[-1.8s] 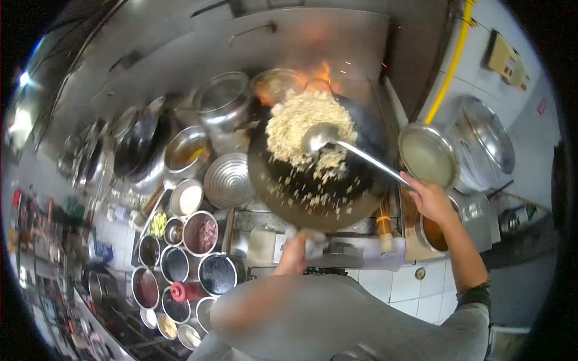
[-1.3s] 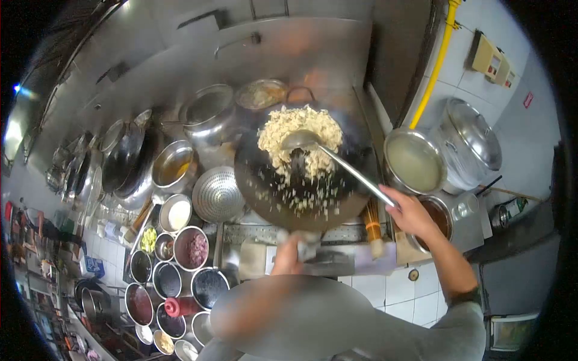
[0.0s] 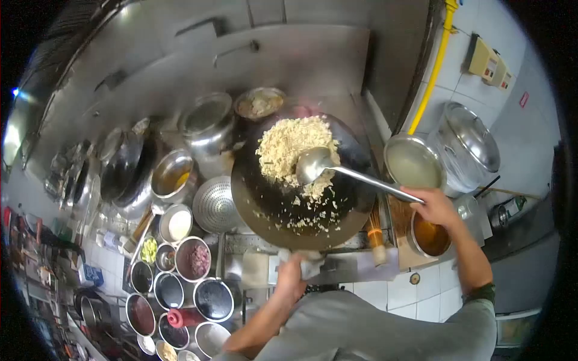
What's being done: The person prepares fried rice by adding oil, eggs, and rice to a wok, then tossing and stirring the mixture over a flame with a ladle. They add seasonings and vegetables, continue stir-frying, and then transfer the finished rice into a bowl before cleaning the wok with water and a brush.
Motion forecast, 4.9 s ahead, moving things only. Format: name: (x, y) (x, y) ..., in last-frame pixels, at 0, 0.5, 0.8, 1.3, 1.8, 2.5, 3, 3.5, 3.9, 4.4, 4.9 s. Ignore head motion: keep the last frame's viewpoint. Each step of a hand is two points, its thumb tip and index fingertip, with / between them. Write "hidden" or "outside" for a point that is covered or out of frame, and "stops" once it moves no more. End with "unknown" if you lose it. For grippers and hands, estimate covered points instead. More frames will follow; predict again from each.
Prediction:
black wok: (303, 182) (298, 175) (296, 160) (298, 165) (305, 182) (301, 163) (302, 158) (300, 180) (300, 167) (298, 158) (297, 172)
steel ladle with wooden handle: (354, 175) (355, 164) (324, 182) (322, 171) (357, 182) (347, 164) (341, 175) (349, 176) (342, 172) (331, 178) (349, 174)
grey cloth: (307, 263) (307, 252) (292, 213) (298, 223) (307, 267) (297, 221) (296, 215) (304, 263) (302, 246) (295, 215) (297, 242)
fried rice: (296, 152) (290, 156) (295, 172) (296, 173) (300, 152) (301, 172) (304, 170) (297, 154) (297, 152) (296, 171) (295, 181)
left hand: (302, 249)/(305, 243) (297, 241)/(303, 238) (288, 200)/(294, 200) (292, 211)/(299, 208) (299, 249)/(306, 244) (289, 203)/(296, 202) (293, 204)/(300, 203) (300, 250)/(306, 244) (300, 235)/(306, 231) (293, 202)/(297, 203) (293, 222)/(299, 219)
right hand: (413, 203)/(404, 185) (397, 224)/(393, 204) (356, 204)/(351, 199) (370, 203)/(365, 187) (415, 213)/(405, 193) (390, 198)/(381, 190) (377, 203)/(371, 190) (400, 207)/(390, 187) (389, 216)/(383, 195) (357, 199)/(352, 190) (401, 202)/(386, 180)

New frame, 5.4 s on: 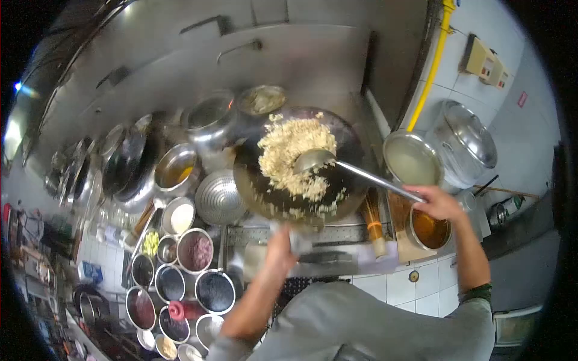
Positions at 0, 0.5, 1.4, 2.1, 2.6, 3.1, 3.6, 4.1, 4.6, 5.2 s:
black wok: (301, 167) (306, 162) (246, 288) (235, 327) (258, 349) (299, 337) (396, 319) (390, 310) (333, 327) (276, 355)
steel ladle with wooden handle: (361, 173) (367, 158) (290, 267) (238, 270) (170, 343) outside (317, 340) (365, 287) (291, 308) outside
grey cloth: (298, 241) (299, 233) (292, 353) (314, 310) (311, 297) (335, 261) (384, 244) (385, 253) (352, 263) (314, 296)
fried rice: (296, 155) (301, 168) (238, 284) (241, 329) (274, 340) (310, 325) (381, 357) (378, 332) (302, 351) outside
left hand: (292, 228)/(300, 222) (294, 217)/(302, 214) (287, 344)/(279, 332) (310, 330)/(300, 329) (308, 309)/(302, 311) (343, 275)/(336, 282) (396, 260)/(389, 266) (388, 256)/(390, 267) (354, 275)/(349, 283) (316, 310)/(308, 312)
right hand: (417, 209)/(405, 188) (401, 210)/(397, 187) (352, 275)/(334, 271) (253, 253)/(257, 263) (175, 321)/(180, 325) (190, 313)/(177, 324) (297, 271)/(291, 293) (345, 262)/(345, 266) (278, 281)/(285, 284) (173, 344)/(171, 346)

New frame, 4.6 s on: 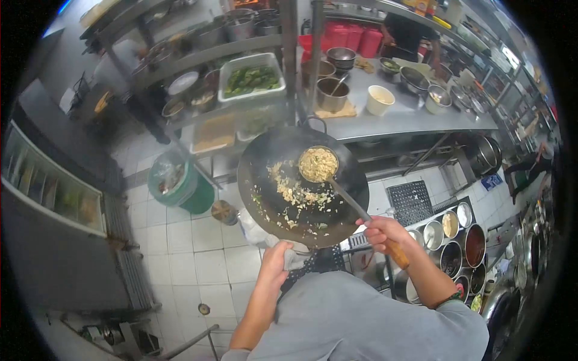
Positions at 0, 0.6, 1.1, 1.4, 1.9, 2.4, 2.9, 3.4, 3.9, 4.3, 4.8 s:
black wok: (303, 187) (333, 161) (309, 172) (262, 145) (237, 177) (256, 224) (285, 164) (444, 180) (416, 345) (364, 348) outside
steel ladle with wooden handle: (349, 200) (412, 109) (403, 108) (312, 155) (290, 200) (376, 115) (420, 91) (429, 275) outside outside outside
grey cloth: (293, 258) (322, 222) (308, 244) (269, 201) (253, 259) (256, 274) (273, 235) (384, 217) (417, 283) (365, 285) (382, 260)
fried rice: (317, 165) (387, 86) (384, 91) (384, 91) (384, 91) (384, 91) (384, 91) (384, 91) (384, 91) hidden hidden
left hand: (289, 245)/(293, 237) (322, 204)/(326, 203) (307, 230)/(307, 221) (258, 201)/(266, 197) (254, 253)/(235, 245) (246, 262)/(250, 259) (268, 218)/(272, 216) (396, 210)/(401, 211) (431, 292)/(422, 300) (378, 300)/(369, 302) (381, 268)/(385, 268)
right hand: (368, 224)/(360, 223) (417, 132)/(416, 130) (411, 160)/(413, 147) (356, 204)/(351, 190) (313, 233)/(313, 225) (385, 154)/(388, 146) (415, 121)/(420, 116) (383, 315)/(396, 311) outside outside outside

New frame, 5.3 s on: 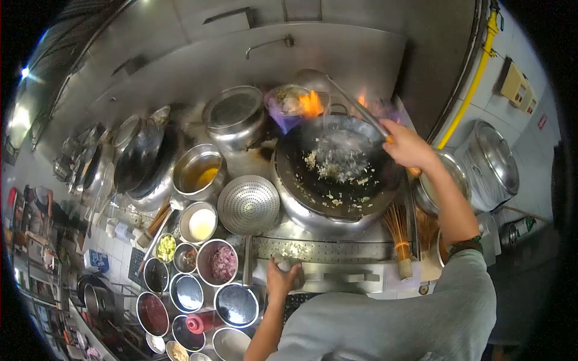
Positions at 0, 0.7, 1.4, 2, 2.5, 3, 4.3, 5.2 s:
steel ladle with wooden handle: (357, 106) (246, 119) (253, 109) (337, 173) (323, 193) (320, 192) (297, 167) (404, 183)
bamboo wok brush: (400, 242) hidden hidden hidden (401, 239) (378, 175) (391, 140) (461, 172)
left hand: (299, 267)/(273, 259) (253, 321)/(239, 310) (235, 350)/(225, 340) (310, 243)/(319, 236) (318, 222)/(317, 219) (298, 208)/(286, 204) (268, 232)/(262, 225) (431, 226)/(426, 224)
right hand: (383, 144)/(378, 120) (241, 132)/(241, 135) (257, 106)/(258, 107) (342, 181)/(340, 179) (402, 272)/(414, 253) (397, 207)/(398, 191) (419, 163)/(410, 160) (476, 200)/(474, 189)

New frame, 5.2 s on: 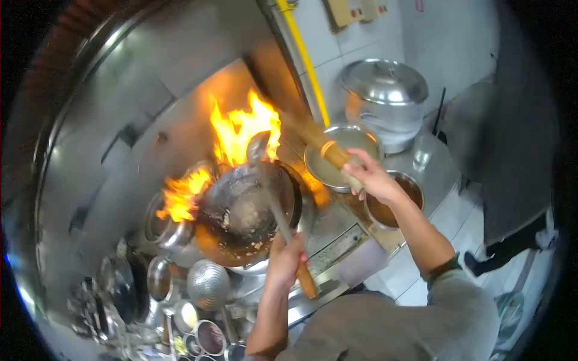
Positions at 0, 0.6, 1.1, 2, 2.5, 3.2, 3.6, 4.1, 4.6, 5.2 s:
steel ladle with wooden handle: (274, 206) (336, 150) stops
bamboo wok brush: (325, 147) (237, 226) (234, 214) (238, 198) (241, 202) (219, 227) (257, 237) (243, 236) (261, 214) (244, 243)
left hand: (302, 232)/(299, 233) (329, 241)/(322, 234) (257, 269)/(245, 263) (252, 293)/(245, 289) (244, 324)/(236, 320) (245, 321)/(242, 320) (259, 329)/(258, 330) (262, 316)/(248, 320) (261, 314)/(253, 313) (263, 313)/(254, 312)
right hand: (342, 168)/(342, 155) (252, 219)/(255, 213) (246, 211)/(243, 204) (256, 199)/(255, 193) (262, 194)/(257, 189) (242, 222)/(240, 215) (280, 224)/(273, 218) (263, 233)/(255, 228) (279, 211)/(276, 205) (267, 232)/(261, 223)

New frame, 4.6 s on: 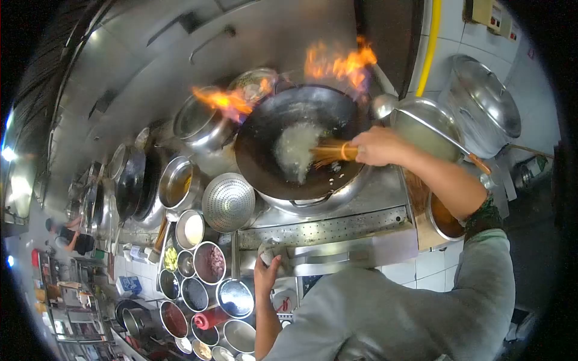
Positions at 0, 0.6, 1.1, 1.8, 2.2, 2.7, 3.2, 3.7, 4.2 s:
black wok: (303, 143) (303, 143) (303, 143) (303, 143) (303, 143) (303, 143) (302, 141) (289, 148) (206, 120)
grey cloth: (273, 254) (274, 254) (276, 255) (275, 254) (276, 257) (293, 233) (312, 208) (274, 226) (205, 171)
bamboo wok brush: (337, 153) (304, 178) (348, 158) (346, 142) (345, 123) (303, 129) (296, 114) (360, 104) (403, 210)
left hand: (279, 258)/(269, 252) (280, 258)/(268, 251) (279, 257)/(265, 252) (280, 257)/(266, 252) (280, 259)/(265, 255) (270, 225)/(284, 222) (301, 194)/(314, 196) (261, 213)/(270, 211) (188, 159)/(195, 159)
right hand: (361, 160)/(357, 150) (340, 177)/(333, 163) (383, 152)/(375, 142) (385, 149)/(377, 132) (362, 128)/(365, 119) (329, 134)/(327, 122) (314, 127)/(316, 116) (407, 135)/(404, 109) (424, 244)/(429, 229)

